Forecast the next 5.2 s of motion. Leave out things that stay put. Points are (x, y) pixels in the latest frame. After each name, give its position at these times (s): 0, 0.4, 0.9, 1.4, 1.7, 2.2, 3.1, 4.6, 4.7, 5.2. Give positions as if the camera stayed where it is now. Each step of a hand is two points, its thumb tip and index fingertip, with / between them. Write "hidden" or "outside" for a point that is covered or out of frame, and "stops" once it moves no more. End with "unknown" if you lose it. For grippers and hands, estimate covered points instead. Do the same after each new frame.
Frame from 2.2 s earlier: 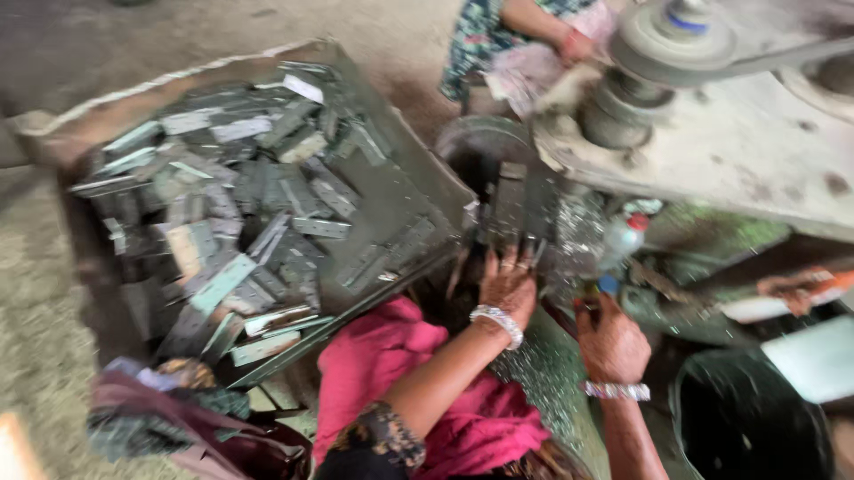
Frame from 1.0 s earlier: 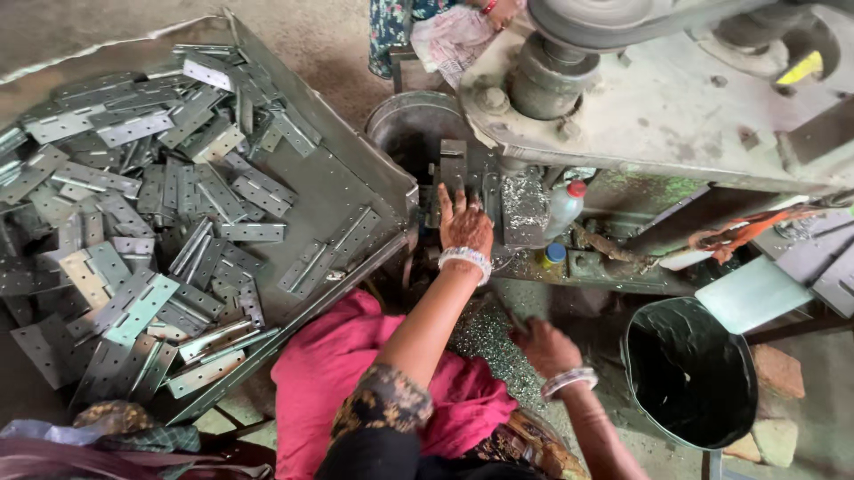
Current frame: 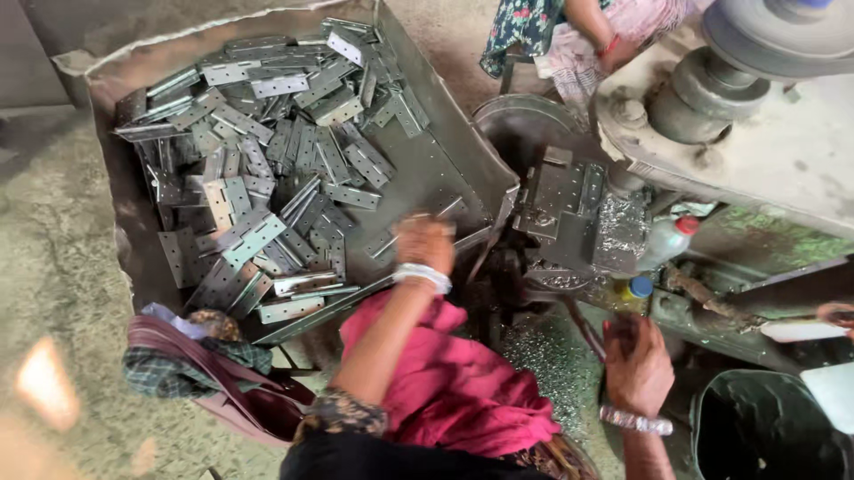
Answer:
metal machine lever: (587, 328) (581, 306) (583, 312) (577, 335) (576, 335) (572, 330) (578, 330) (580, 329) (570, 351) (571, 349)
steel hinge: (392, 248) (404, 216) (538, 228) (576, 227) (580, 218) (581, 216) (573, 270) (585, 202) (587, 200) (585, 190)
left hand: (450, 237)/(447, 229) (401, 225)/(390, 213) (519, 225)/(520, 218) (576, 253)/(564, 228) (575, 250)/(571, 227) (569, 234)/(568, 217) (563, 279)/(567, 268) (569, 238)/(566, 225) (571, 232)/(570, 211) (569, 224)/(571, 203)
right hand: (607, 337)/(624, 321) (601, 324)/(618, 315) (587, 325)/(610, 322) (569, 354)/(590, 354) (571, 354)/(588, 357) (570, 358)/(589, 363) (568, 341)/(592, 334) (571, 356)/(590, 361) (568, 360)/(586, 365) (562, 372)/(575, 366)

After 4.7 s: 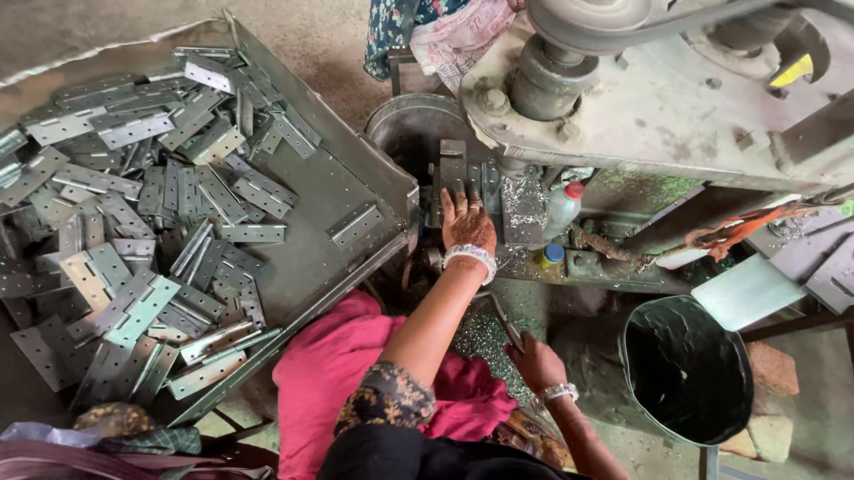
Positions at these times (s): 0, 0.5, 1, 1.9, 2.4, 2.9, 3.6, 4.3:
metal machine lever: (508, 328) (508, 326) (502, 304) (505, 306) (500, 303) (494, 299) (507, 296) (497, 305)
steel hinge: (355, 224) (355, 224) (354, 227) (408, 204) hidden hidden hidden hidden
steel hinge: hidden hidden hidden hidden hidden hidden (494, 264) (462, 231)
left hand: (480, 218)/(475, 199) (475, 211)/(472, 192) (350, 235)/(338, 233) (402, 215)/(403, 205) (247, 235)/(240, 231) (311, 237)/(300, 216) (492, 289)/(486, 275) (482, 261)/(464, 233)
right hand: (508, 338)/(525, 337) (505, 350)/(516, 341) (499, 327)/(507, 320) (506, 318)/(521, 306) (501, 324)/(516, 336) (490, 321)/(513, 311) (501, 313)/(514, 282) (496, 319)/(517, 296)

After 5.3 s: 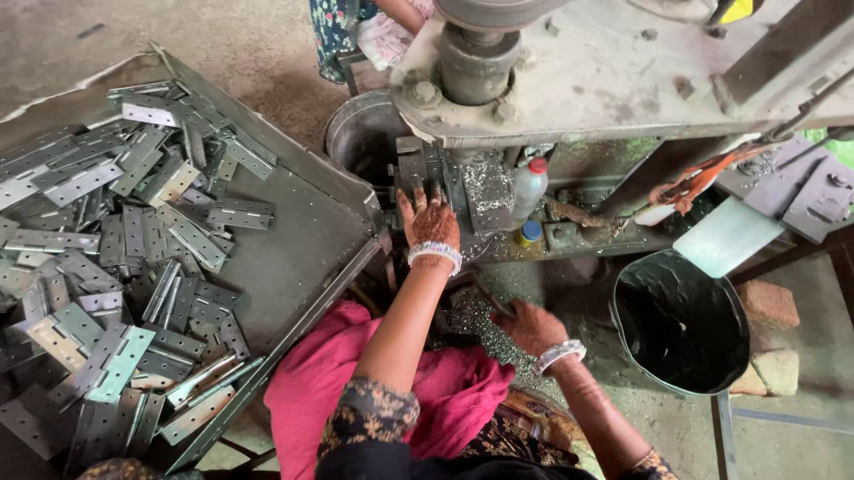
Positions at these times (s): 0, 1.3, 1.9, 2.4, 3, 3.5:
metal machine lever: (491, 299) (485, 270) (487, 287) (495, 302) (492, 310) (489, 293)
steel hinge: (439, 183) (449, 206) (447, 217) (447, 194) (447, 198) (444, 185)
left hand: (446, 220)/(442, 204) (448, 221)/(437, 207) (465, 246)/(441, 220) (449, 226)/(440, 210) (458, 228)/(442, 212) (445, 220)/(441, 203)
right hand: (496, 317)/(511, 318) (493, 278)/(508, 270) (484, 301)/(506, 289) (490, 323)/(506, 317) (493, 326)/(507, 324) (493, 319)/(514, 320)

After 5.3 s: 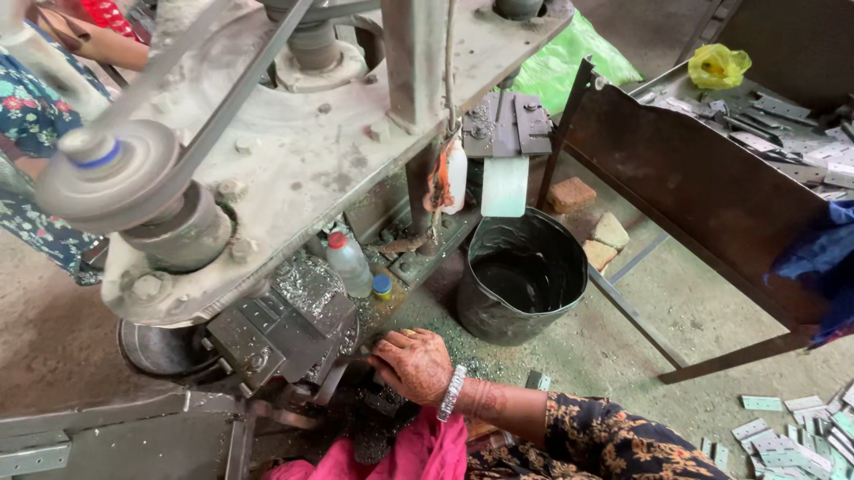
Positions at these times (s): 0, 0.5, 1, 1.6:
steel hinge: hidden (209, 448) (297, 343) (292, 343)

